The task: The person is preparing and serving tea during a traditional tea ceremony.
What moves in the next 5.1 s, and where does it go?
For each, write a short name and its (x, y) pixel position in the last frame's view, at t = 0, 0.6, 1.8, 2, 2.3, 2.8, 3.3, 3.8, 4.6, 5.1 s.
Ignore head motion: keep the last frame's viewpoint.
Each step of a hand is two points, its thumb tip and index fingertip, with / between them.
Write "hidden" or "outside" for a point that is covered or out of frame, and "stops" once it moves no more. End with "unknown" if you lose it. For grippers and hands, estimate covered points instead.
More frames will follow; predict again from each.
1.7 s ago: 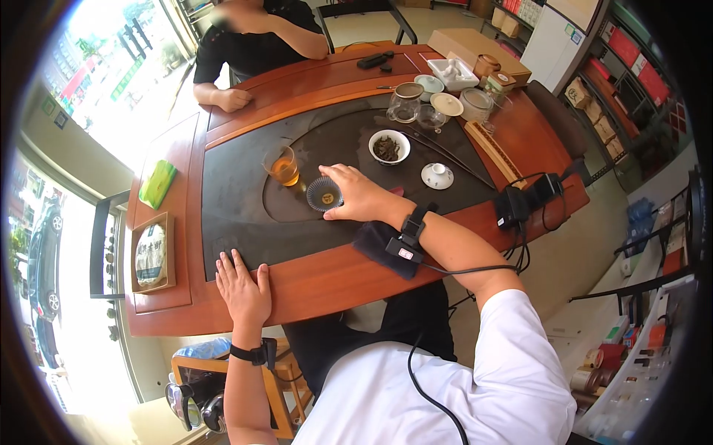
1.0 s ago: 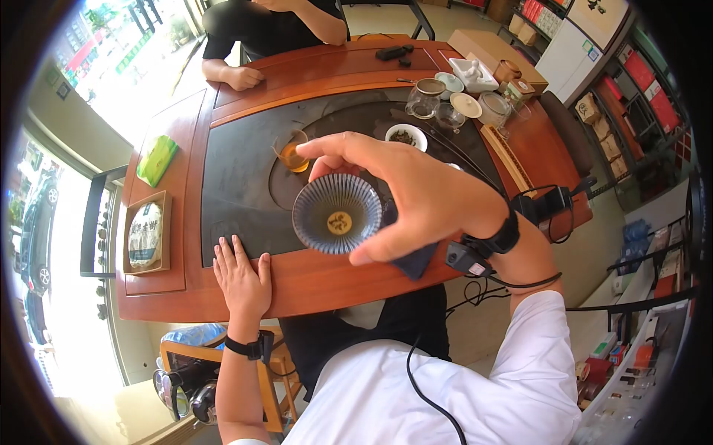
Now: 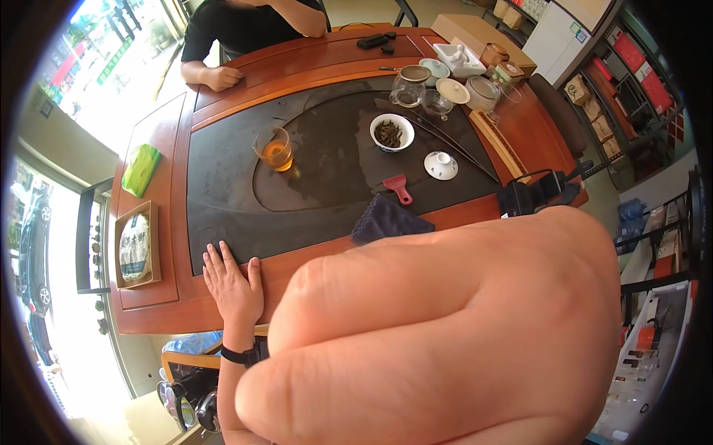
glass tea pitcher: (275, 150) (275, 150) (275, 150) (275, 150) (275, 150) (277, 148) (306, 130) (308, 131) (329, 158) (327, 161)
right hand: (389, 420)/(184, 384) (409, 418)/(192, 408) (310, 206)/(308, 148) (312, 208)/(309, 151) (299, 176)/(312, 125) (270, 164)/(279, 124) (300, 142)/(306, 106) (302, 142)/(307, 107) (336, 176)/(323, 141) (338, 173)/(321, 144)

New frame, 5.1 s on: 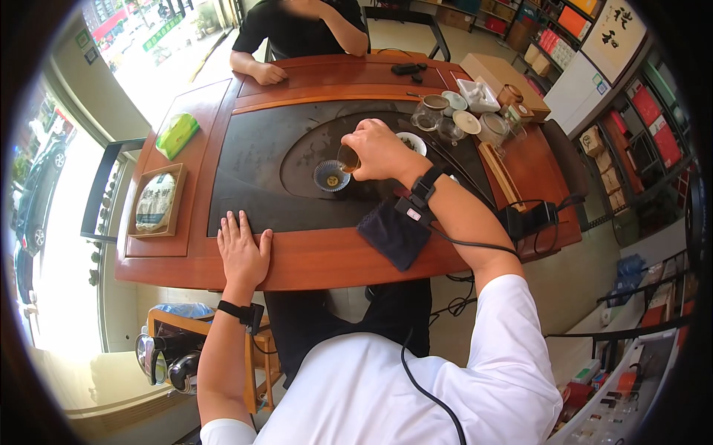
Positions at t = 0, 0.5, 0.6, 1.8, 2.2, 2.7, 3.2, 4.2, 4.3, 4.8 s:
glass tea pitcher: (350, 159) (350, 157) (350, 157) (322, 136) stops
dark blue tea cloth: (393, 234) (393, 234) (393, 234) (393, 234) (393, 234) (393, 234) (393, 234) (339, 236) (299, 239) (271, 258)
right hand: (357, 171)/(347, 145) (357, 169)/(348, 144) (357, 168)/(347, 143) (314, 143)/(327, 116) (319, 137)/(336, 107) (398, 243)/(402, 230) (407, 207)/(413, 202) (327, 263)/(322, 223) (291, 266)/(281, 228) (305, 296)/(280, 264)

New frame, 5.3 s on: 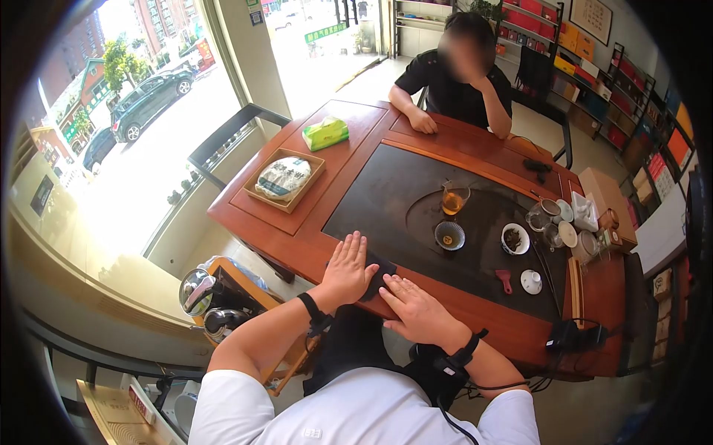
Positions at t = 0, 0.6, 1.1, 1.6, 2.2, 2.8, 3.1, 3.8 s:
dark blue tea cloth: (371, 276) (326, 241) (332, 211) (323, 261) (307, 243) (492, 317) (526, 330) (420, 294)
left hand: (375, 266)/(361, 238) (354, 245)/(327, 218) (353, 214)/(338, 189) (348, 269)/(332, 239) (324, 240)/(308, 220) (495, 343)/(511, 313) (521, 355)/(542, 331) (418, 319)/(435, 288)
right hand: (387, 324)/(383, 290) (404, 328)/(402, 301) (410, 329)/(408, 305) (413, 332)/(409, 309) (426, 342)/(428, 323) (471, 379)/(477, 371) (476, 384)/(483, 377) (472, 350)/(476, 350)

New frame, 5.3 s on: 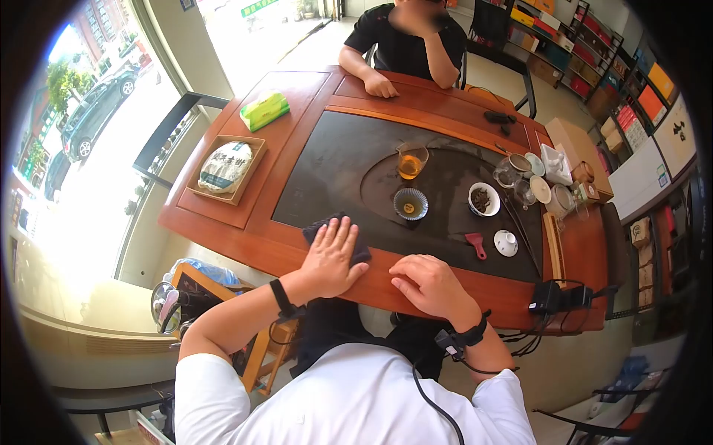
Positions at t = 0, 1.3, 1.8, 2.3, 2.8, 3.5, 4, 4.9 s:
dark blue tea cloth: (338, 239) (442, 265) (450, 267) (449, 266) (449, 265) (448, 262) (457, 266) (451, 265)
left hand: (362, 264)/(352, 225) (306, 230)/(286, 206) (317, 224)/(296, 201) stops
right hand: (398, 281)/(397, 273) (448, 289)/(453, 256) (421, 289)/(442, 250) (441, 292)/(458, 284) (436, 290)/(447, 283) (437, 286)/(442, 283) (466, 272)/(481, 258) (452, 267)/(459, 255)

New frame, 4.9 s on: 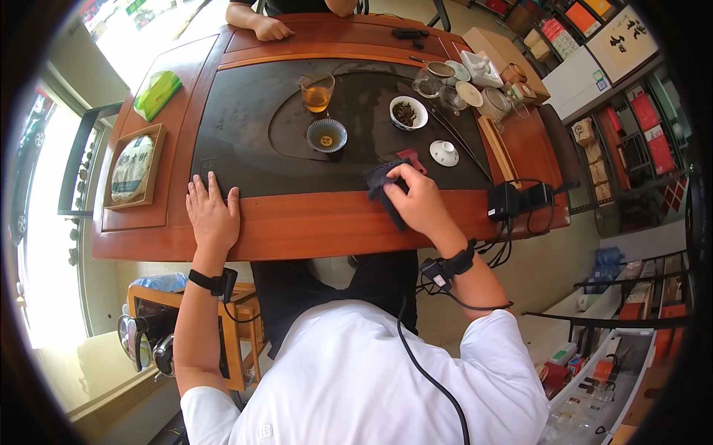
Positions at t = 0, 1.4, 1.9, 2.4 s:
dark blue tea cloth: (389, 189) (388, 200) (397, 200) (409, 195)
right hand: (391, 190)/(394, 176) (399, 194)/(395, 161) (422, 199)/(427, 186) (418, 216)/(421, 190)

